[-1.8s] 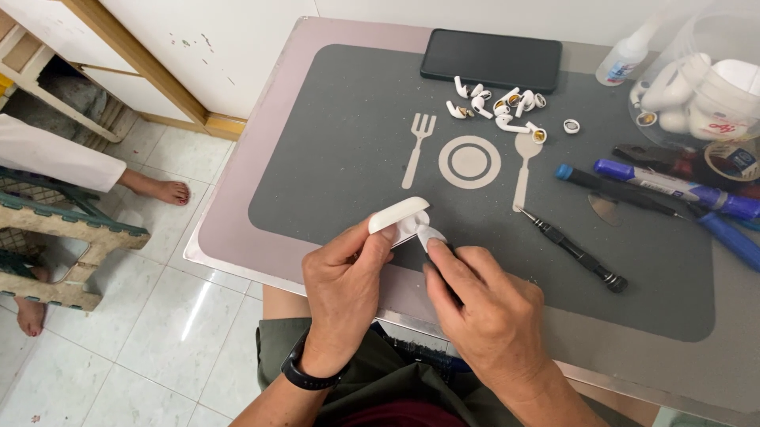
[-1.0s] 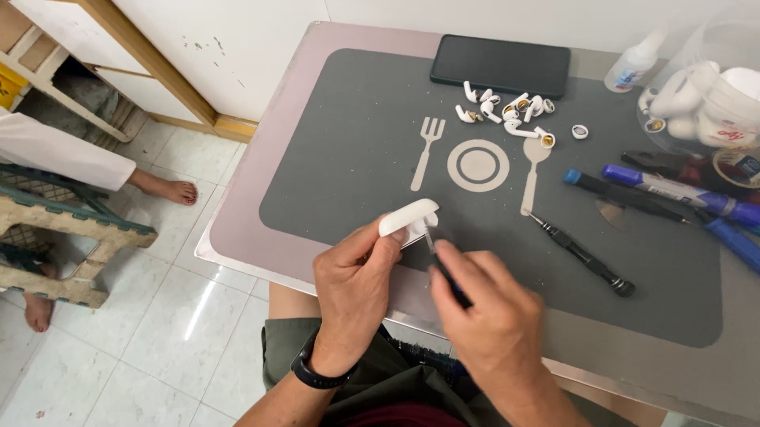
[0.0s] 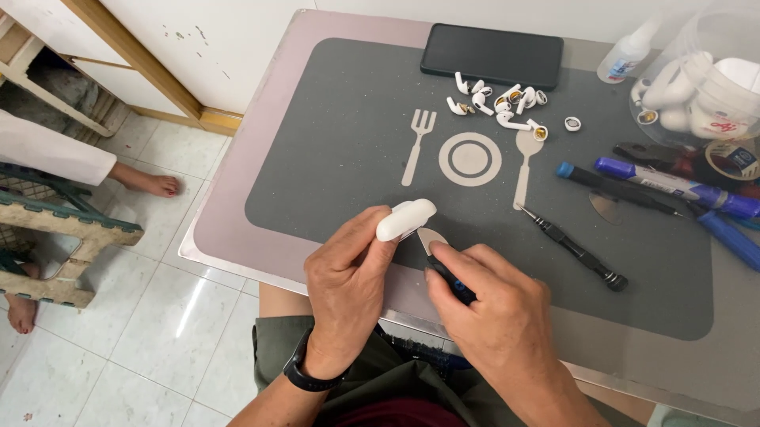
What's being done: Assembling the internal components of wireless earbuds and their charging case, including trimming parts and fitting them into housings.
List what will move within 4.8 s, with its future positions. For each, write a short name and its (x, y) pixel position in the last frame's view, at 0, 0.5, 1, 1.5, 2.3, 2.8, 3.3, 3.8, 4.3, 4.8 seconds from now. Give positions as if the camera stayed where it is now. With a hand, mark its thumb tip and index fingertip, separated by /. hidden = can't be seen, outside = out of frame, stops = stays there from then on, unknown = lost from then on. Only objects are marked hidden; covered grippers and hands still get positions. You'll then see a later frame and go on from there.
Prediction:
white earbud charging case: (406, 221) (407, 221) (403, 218) (404, 219) (381, 220) (393, 225) (390, 230) (398, 237) (406, 237) (408, 238)
black pry tool with metal blade: (449, 270) (425, 284) (442, 267) (445, 262) (490, 228) (474, 224) stops
black screwdriver with blue cap: (617, 190) (617, 190) (617, 190) (617, 190) (617, 190) (605, 181) (658, 174) (519, 275) (517, 266) (518, 260)
left hand: (393, 227)/(400, 218) (392, 227)/(395, 227) (388, 227)/(400, 223) (388, 228)/(398, 217) (368, 223)/(380, 219) (374, 234)/(387, 225) (363, 230)/(391, 217) (372, 235)/(398, 228) (380, 235)/(401, 226) (382, 236)/(405, 230)
right hand: (441, 265)/(433, 248) (415, 279)/(409, 260) (440, 255)/(433, 243) (439, 250)/(434, 238) (512, 227)/(523, 209) (643, 210)/(634, 208) (658, 209)/(662, 204) (484, 267)/(460, 265) (473, 256)/(459, 254) (477, 250)/(462, 255)

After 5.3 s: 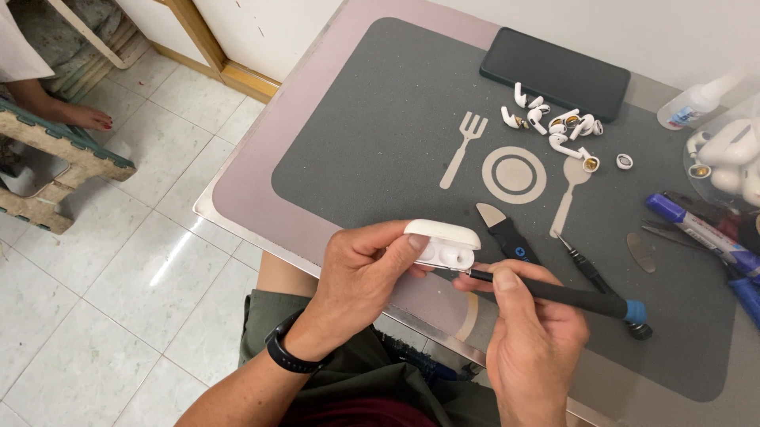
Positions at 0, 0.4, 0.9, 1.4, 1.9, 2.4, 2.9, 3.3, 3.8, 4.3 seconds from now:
left hand: (421, 236)/(441, 230) (420, 236)/(440, 231) (422, 238)/(442, 233) (423, 238)/(440, 233) (422, 238)/(442, 233) (422, 238)/(441, 233) (423, 238)/(442, 234) (423, 240)/(441, 235) (424, 244)/(441, 246) (426, 246)/(443, 244)
right hand: (505, 273)/(489, 267) (520, 282)/(495, 280) (511, 279)/(492, 275) (507, 277)/(490, 271) (513, 279)/(492, 272) (510, 278)/(490, 271) (509, 278)/(490, 272) (512, 277)/(493, 275) (503, 275)/(483, 274) (507, 282)/(485, 279)

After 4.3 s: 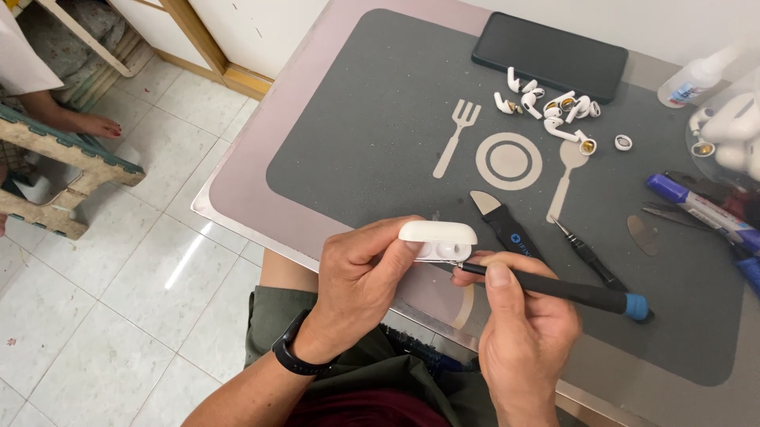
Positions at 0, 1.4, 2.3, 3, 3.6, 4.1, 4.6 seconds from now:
right hand: (497, 267)/(476, 265) (510, 265)/(492, 262) (509, 271)/(489, 272) (521, 272)/(495, 271) (506, 271)/(490, 267) (506, 273)/(493, 266) (505, 273)/(487, 269)

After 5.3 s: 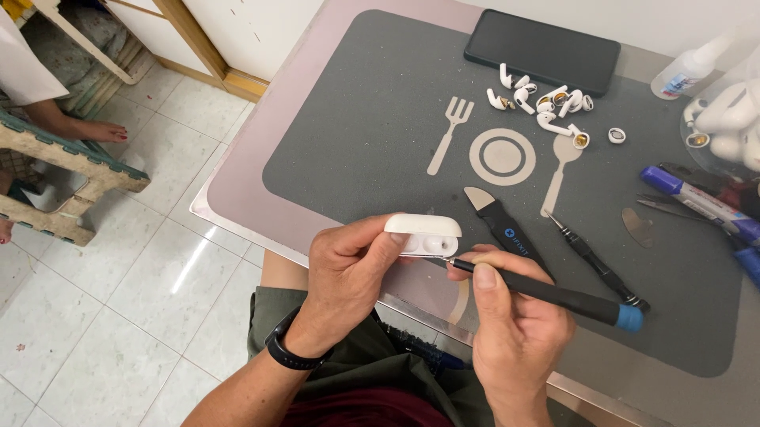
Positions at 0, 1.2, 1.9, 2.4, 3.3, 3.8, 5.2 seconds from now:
white earbud charging case: (425, 235) (431, 238) (428, 237) (431, 237) (410, 219) (386, 217) (392, 222)
black pry tool with metal blade: (509, 234) (509, 234) (509, 234) (509, 234) (509, 234) (497, 230) (419, 258)
black screwdriver with blue cap: (550, 293) (565, 279) (555, 283) (560, 282) (673, 241) (635, 228) (635, 228)
left hand: (399, 227)/(420, 221) (406, 230)/(426, 226) (405, 227)/(422, 230) (407, 229)/(426, 225) (390, 215)/(405, 205) (367, 206)/(387, 220) (379, 209)/(392, 220)
right hand: (485, 266)/(468, 261) (517, 266)/(489, 268) (494, 262)/(474, 258) (504, 262)/(480, 259) (683, 258)/(674, 253) (524, 243)/(515, 214) (447, 257)/(458, 265)

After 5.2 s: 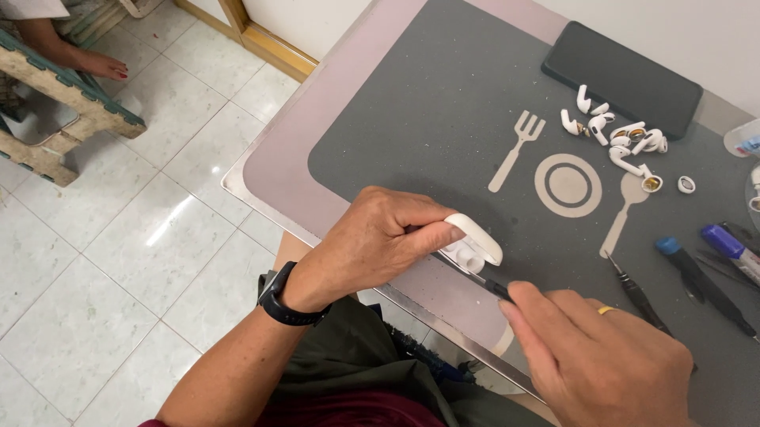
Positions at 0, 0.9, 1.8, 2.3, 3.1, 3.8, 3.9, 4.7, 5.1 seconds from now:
white earbud charging case: (470, 244) (468, 238) (469, 238) (463, 237) (466, 237) (469, 237) (466, 235) (499, 277) (501, 279)
black pry tool with metal blade: (503, 293) (482, 266) (486, 282) (475, 270) (467, 264) (502, 288) (524, 301) (573, 303) (573, 303)
left hand: (463, 230)/(465, 240) (462, 217)/(403, 240) (461, 217)/(406, 242) (457, 214)/(397, 238) (459, 213)/(397, 236) (463, 223)/(462, 248) (457, 220)/(465, 235) (478, 261)/(506, 231) (485, 282)/(503, 249)
right hand: (517, 289)/(527, 300) (507, 286)/(538, 323) (496, 286)/(502, 286) (487, 277)/(495, 280) (484, 271)/(492, 281) (521, 298)/(547, 325) (550, 307)/(570, 332) (477, 302)/(482, 280) (481, 302)/(486, 267)

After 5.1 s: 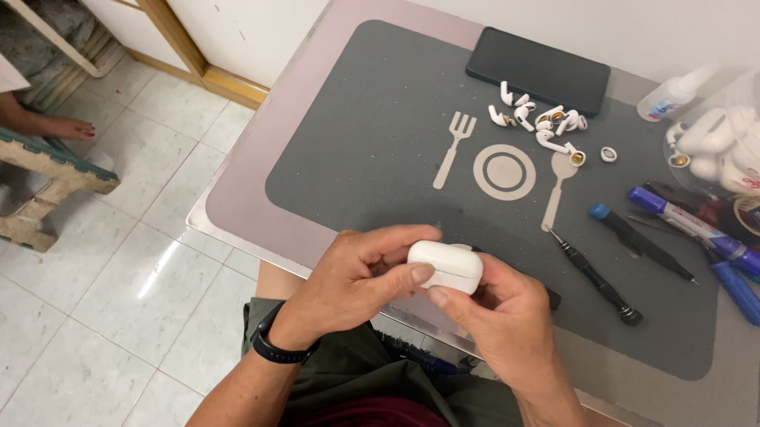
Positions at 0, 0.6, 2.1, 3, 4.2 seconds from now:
white earbud charging case: (445, 267) (439, 276) (416, 276) (705, 200) outside
left hand: (424, 271)/(439, 239) (421, 265)/(437, 264) (405, 241)/(418, 241) unknown
right hand: (435, 291)/(437, 259) (431, 299)/(433, 269) (422, 300)/(421, 273) (684, 228)/(756, 190) (595, 296)/(598, 278)

